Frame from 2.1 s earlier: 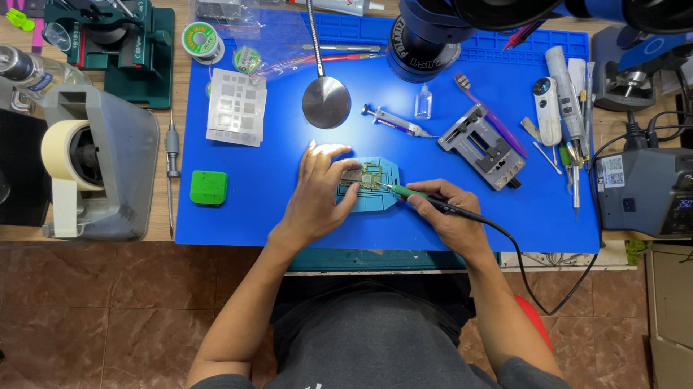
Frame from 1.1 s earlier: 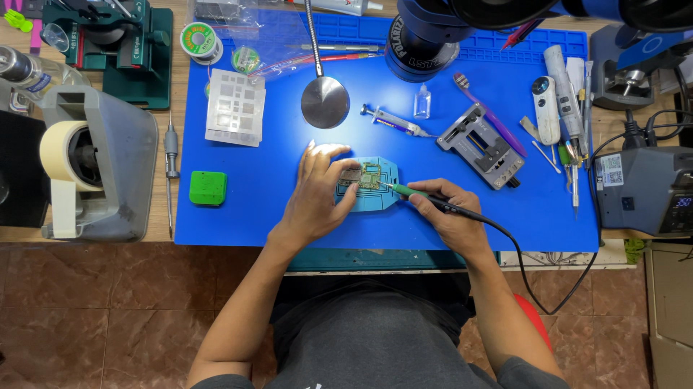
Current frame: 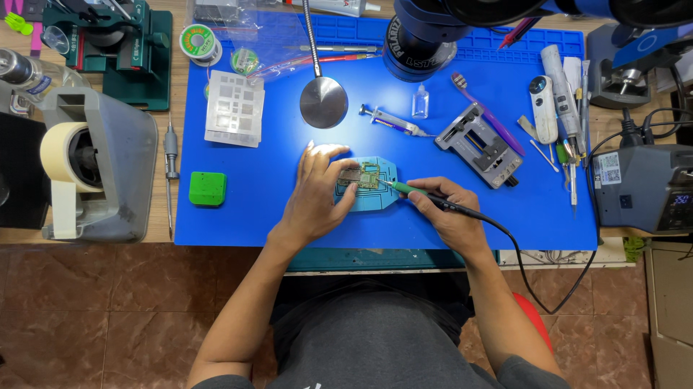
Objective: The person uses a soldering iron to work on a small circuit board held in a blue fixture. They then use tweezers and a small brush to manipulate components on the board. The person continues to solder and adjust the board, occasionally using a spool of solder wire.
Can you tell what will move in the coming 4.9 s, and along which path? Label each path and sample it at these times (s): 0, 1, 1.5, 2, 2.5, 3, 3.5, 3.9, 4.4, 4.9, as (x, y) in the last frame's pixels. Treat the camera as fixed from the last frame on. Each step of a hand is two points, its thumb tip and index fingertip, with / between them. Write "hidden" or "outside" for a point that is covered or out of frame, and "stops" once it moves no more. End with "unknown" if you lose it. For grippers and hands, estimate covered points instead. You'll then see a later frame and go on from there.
right hand: (411, 191)/(408, 181) (412, 197)/(410, 186) (410, 196)/(408, 186) (411, 197)/(410, 186) (417, 193)/(418, 181) (415, 202)/(413, 192) stops

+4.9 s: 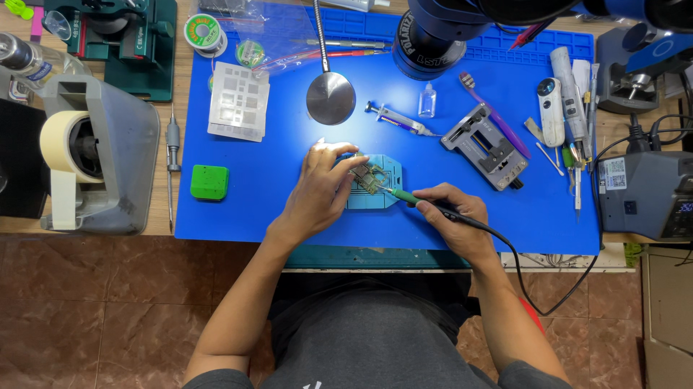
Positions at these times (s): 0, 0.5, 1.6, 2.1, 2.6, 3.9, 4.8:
green and black soldering iron: (432, 206) (435, 213) outside outside outside outside outside
flux syringe: (400, 119) (400, 119) (400, 119) (400, 119) (400, 119) (400, 119) (414, 99)
small clear dropper bottle: (428, 102) (428, 102) (428, 102) (428, 102) (428, 102) (428, 102) (451, 76)
left hand: (350, 175)/(367, 159) (350, 174)/(365, 159) (358, 173)/(369, 152) (352, 172)/(364, 152) (353, 173)/(365, 153) (351, 178)/(364, 159) (405, 112)/(404, 97)
right hand: (418, 202)/(415, 194) (420, 209)/(419, 195) outside outside outside (687, 232)/(686, 252) (445, 76)/(454, 65)

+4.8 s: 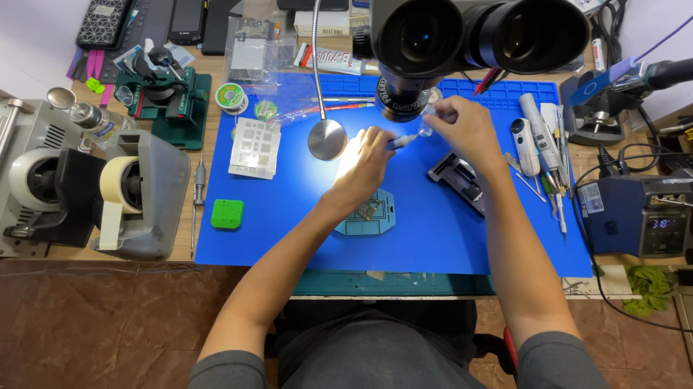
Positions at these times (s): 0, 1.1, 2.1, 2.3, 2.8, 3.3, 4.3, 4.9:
flux syringe: (398, 142) (387, 137) (363, 132) stops
gray precision knife with yellow tape: hidden hidden (516, 209) (449, 230) (354, 234) (329, 238) (321, 241) (305, 226)
thin black tool with gold ends: hidden hidden hidden hidden hidden hidden (496, 226) (411, 248)
left hand: (392, 153)/(390, 141) (363, 150)/(372, 142) (438, 218)/(451, 205) (436, 229)/(454, 218) (377, 217)/(387, 205) (353, 215)/(363, 205) (346, 234)/(346, 223) (338, 220)/(337, 212)
right hand: (423, 122)/(431, 113) (570, 149)/(566, 144) (509, 196)/(507, 190) (454, 227)/(447, 218) (525, 171)/(534, 162) (568, 156)/(561, 158) (496, 212)/(475, 200) (389, 236)/(389, 225)

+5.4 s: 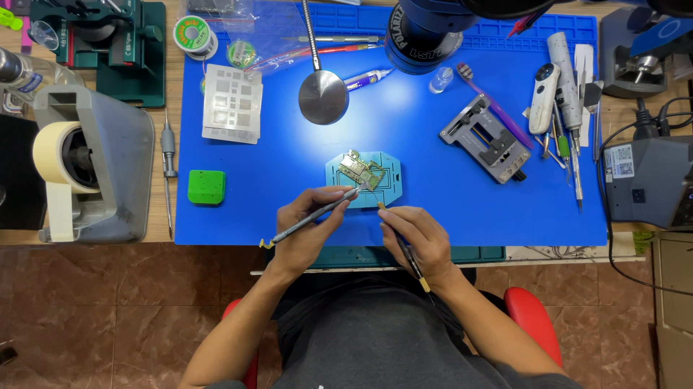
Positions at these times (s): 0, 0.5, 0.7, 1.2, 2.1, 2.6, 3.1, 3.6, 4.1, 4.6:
gray precision knife with yellow tape: (314, 216) (314, 216) (314, 217) (315, 218) (324, 226) stops
thin black tool with gold ends: (405, 249) (471, 210) (433, 219) (493, 183) (423, 235) (418, 236) stops
left hand: (347, 203)/(344, 195) (348, 201)/(343, 197) (346, 201)/(343, 197) (347, 203)/(342, 198) (351, 208)/(346, 209) stops
right hand: (380, 221)/(379, 211) (446, 202)/(425, 237) (418, 205)/(420, 245) (512, 220)/(455, 183) (390, 211)/(393, 206) stops

